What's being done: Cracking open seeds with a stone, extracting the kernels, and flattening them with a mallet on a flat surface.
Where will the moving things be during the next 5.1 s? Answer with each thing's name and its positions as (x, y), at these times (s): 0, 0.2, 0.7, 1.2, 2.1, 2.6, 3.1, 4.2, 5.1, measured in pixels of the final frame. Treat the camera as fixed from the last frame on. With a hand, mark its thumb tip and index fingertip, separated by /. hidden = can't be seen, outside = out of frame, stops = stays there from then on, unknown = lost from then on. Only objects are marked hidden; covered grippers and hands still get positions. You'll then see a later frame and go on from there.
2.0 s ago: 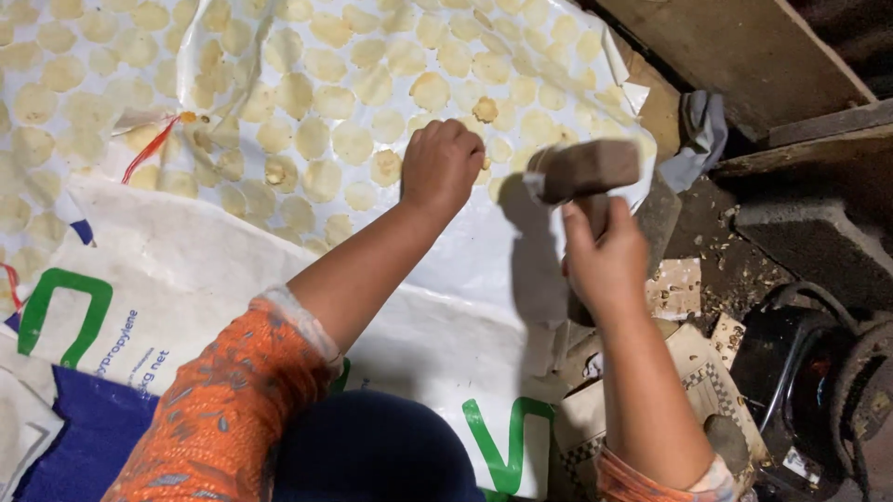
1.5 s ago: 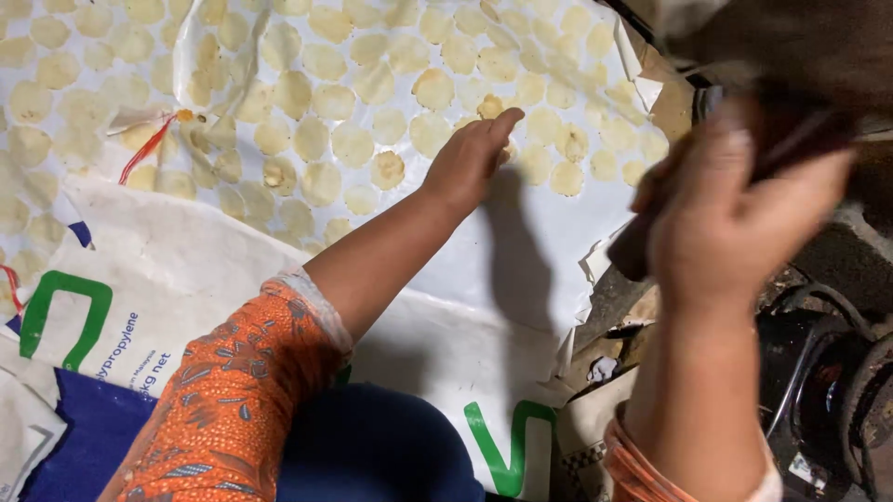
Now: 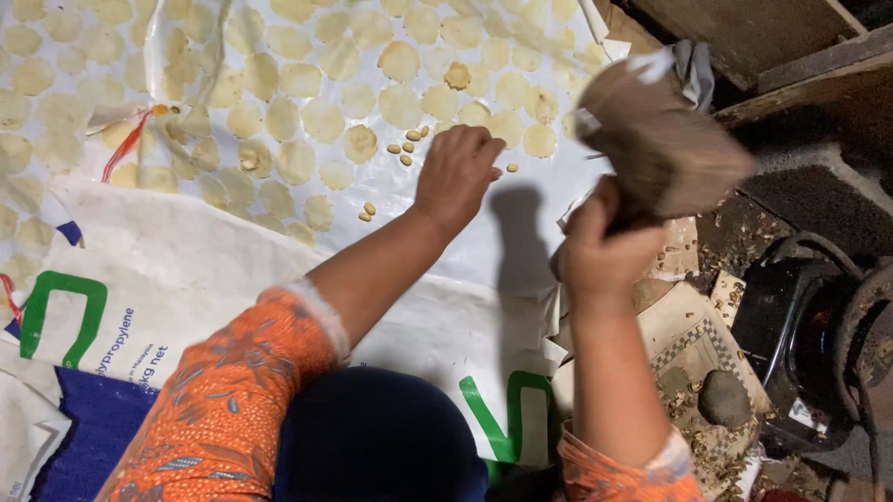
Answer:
mallet with brown handle: (645, 165) (530, 188) (550, 255) (559, 254) (560, 154) (540, 172) (547, 202) (516, 213) (645, 161)
left hand: (493, 172)/(494, 149) (423, 224)/(404, 168) (341, 240)/(312, 212) (349, 229)/(350, 220) (451, 176)/(456, 161) (445, 194)/(463, 172) (463, 177)/(471, 141) (438, 167)/(442, 141) (448, 186)/(454, 142)
right hand: (596, 186)/(585, 206) (515, 198)/(550, 191) (534, 263)/(569, 250) (539, 267)/(572, 246) (541, 163)/(559, 174) (523, 185)/(553, 186) (523, 220)/(543, 218) (497, 231)/(529, 224) (574, 186)/(577, 197)

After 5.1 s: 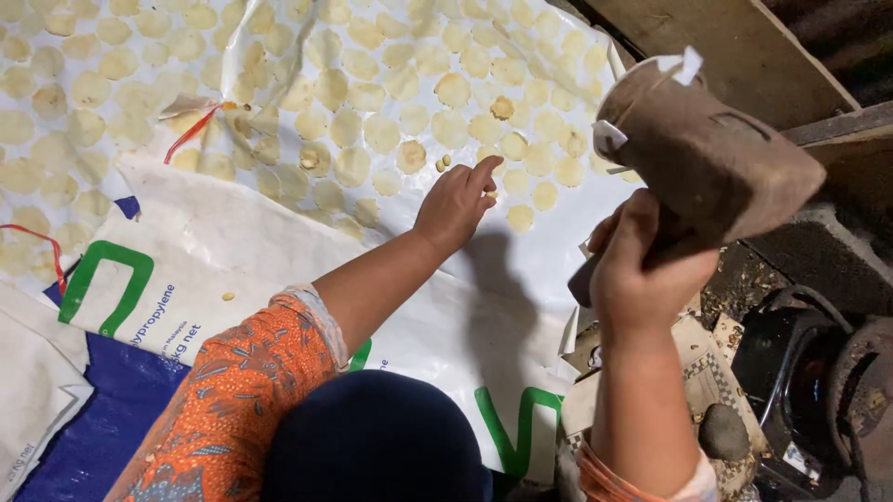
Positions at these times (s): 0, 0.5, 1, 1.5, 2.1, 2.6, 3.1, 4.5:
mallet with brown handle: (684, 181) (531, 185) (604, 151) (518, 198) (512, 190) (476, 167) (481, 151) (572, 287)
left hand: (488, 201)/(498, 162) (447, 179)/(453, 156) (477, 195)/(478, 185) (436, 183)/(442, 165) (424, 192)/(441, 173) (418, 160)/(426, 118) (425, 149)/(417, 111) (240, 308)/(239, 294)
right hand: (621, 199)/(621, 208) (510, 202)/(536, 199) (579, 169)/(594, 170) (505, 211)/(541, 196) (498, 203)/(523, 204) (465, 188)/(498, 176) (469, 172)/(505, 160) (556, 296)/(592, 282)

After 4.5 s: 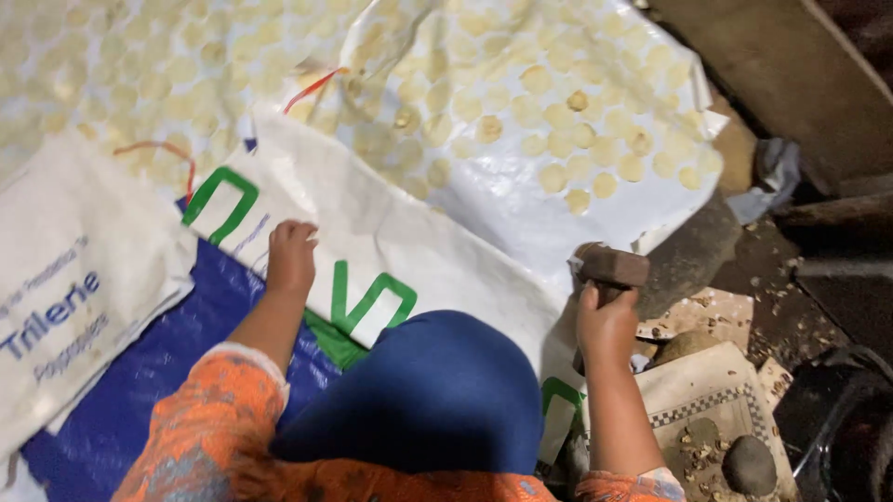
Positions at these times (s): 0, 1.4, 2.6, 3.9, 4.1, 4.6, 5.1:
mallet with brown handle: (608, 278) (714, 208) (697, 237) stops
left hand: (312, 242)/(314, 230) (623, 233)/(640, 177) (598, 186)/(628, 153) (557, 451)/(600, 420) (560, 451)/(602, 418) (564, 451)/(602, 417) (560, 442)/(595, 409)
right hand: (591, 283)/(629, 279) (692, 212)/(721, 218) outside outside outside outside outside

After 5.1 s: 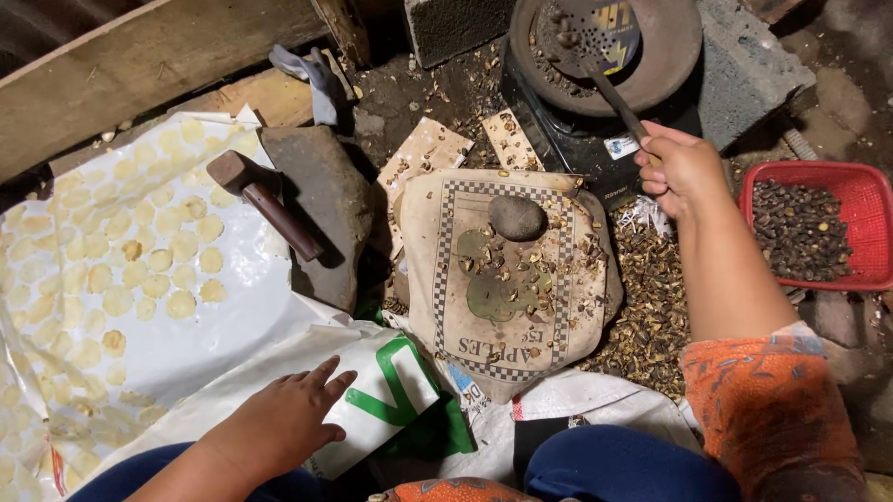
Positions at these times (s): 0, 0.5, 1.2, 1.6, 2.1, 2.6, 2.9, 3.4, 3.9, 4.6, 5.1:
round grey stone: (516, 218) (516, 218) (516, 218) (516, 218) (516, 218) (516, 218) (518, 245) (513, 269) (517, 278) (512, 254) (502, 248)
perforated metal ladle with wooden handle: (600, 75) (620, 83) (628, 99) (621, 101) (531, 200) (615, 95) (606, 108) stops
scoop of dark roasted seeds: (565, 33) (582, 48) (606, 69) (592, 75) (482, 221) hidden hidden hidden hidden hidden hidden
left hand: (337, 437)/(351, 373) (350, 423)/(368, 365) (535, 339)/(556, 315) (492, 258)/(462, 221) (500, 266)/(443, 215) (473, 269)/(470, 253) (474, 267)/(470, 256) (464, 272)/(459, 254) (479, 272)/(474, 265) (467, 264)/(461, 256) (454, 273)/(449, 257)
right hand: (647, 143)/(639, 125) (660, 146)/(660, 124) (678, 176)/(693, 164) (677, 180)/(694, 165) (668, 280)/(671, 252) (591, 182)/(587, 156) (510, 270)/(505, 220) (491, 280)/(497, 244) (496, 280)/(507, 255) (486, 270)/(495, 238) (480, 259)/(494, 230)

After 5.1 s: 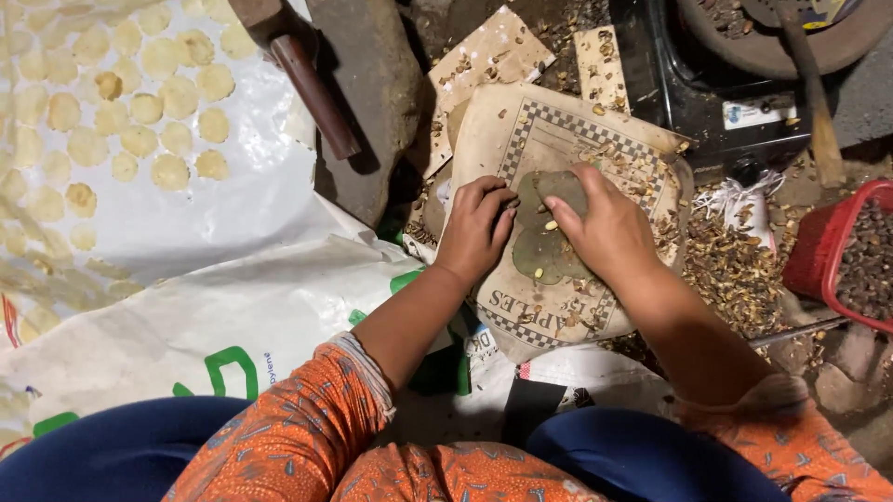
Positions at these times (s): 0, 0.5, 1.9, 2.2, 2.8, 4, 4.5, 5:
round grey stone: (565, 197) (548, 204) (560, 200) (554, 195) (518, 202) (529, 180) (615, 201) (633, 238)
left hand: (511, 215)/(510, 194) (508, 212)/(510, 192) (524, 220)/(518, 201) (506, 211)/(509, 187) (491, 209)/(488, 181) (495, 209)/(491, 180) (472, 257)/(467, 250) (457, 325)/(452, 322)
right hand: (547, 207)/(570, 175) (531, 219)/(549, 183) (541, 215)/(563, 183) (540, 198)/(560, 172) (507, 216)/(522, 176) (515, 180)/(541, 150) (588, 208)/(615, 163) (612, 252)/(631, 196)

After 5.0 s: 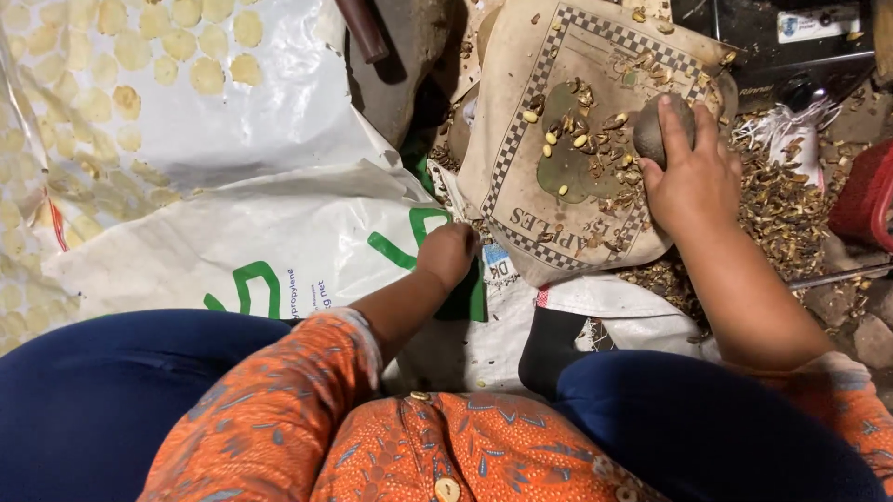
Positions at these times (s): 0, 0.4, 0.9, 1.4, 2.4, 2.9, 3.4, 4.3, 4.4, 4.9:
round grey stone: (661, 130) (663, 132) (679, 111) (679, 111) (679, 111) (679, 111) (679, 111) (679, 111) hidden hidden
handful of pale kernels: (554, 141) (554, 141) (554, 141) (554, 141) (554, 141) (554, 141) (537, 143) (506, 148) (483, 62) hidden
left hand: (476, 252)/(471, 251) (497, 246)/(488, 232) (480, 238)/(470, 228) (448, 167)/(445, 191) (533, 114)/(534, 115) (510, 122)/(520, 137) (552, 153)/(550, 135) (495, 117)/(514, 120) (488, 18)/(506, 35) (194, 9)/(196, 3)
right hand: (640, 168)/(665, 103) (643, 170)/(664, 101) (627, 129)/(627, 107) (604, 121)/(625, 114) (595, 141)/(583, 132) (568, 184)/(565, 178) (585, 135)/(581, 120) (521, 122)/(519, 82) (565, 41)/(572, 5) outside

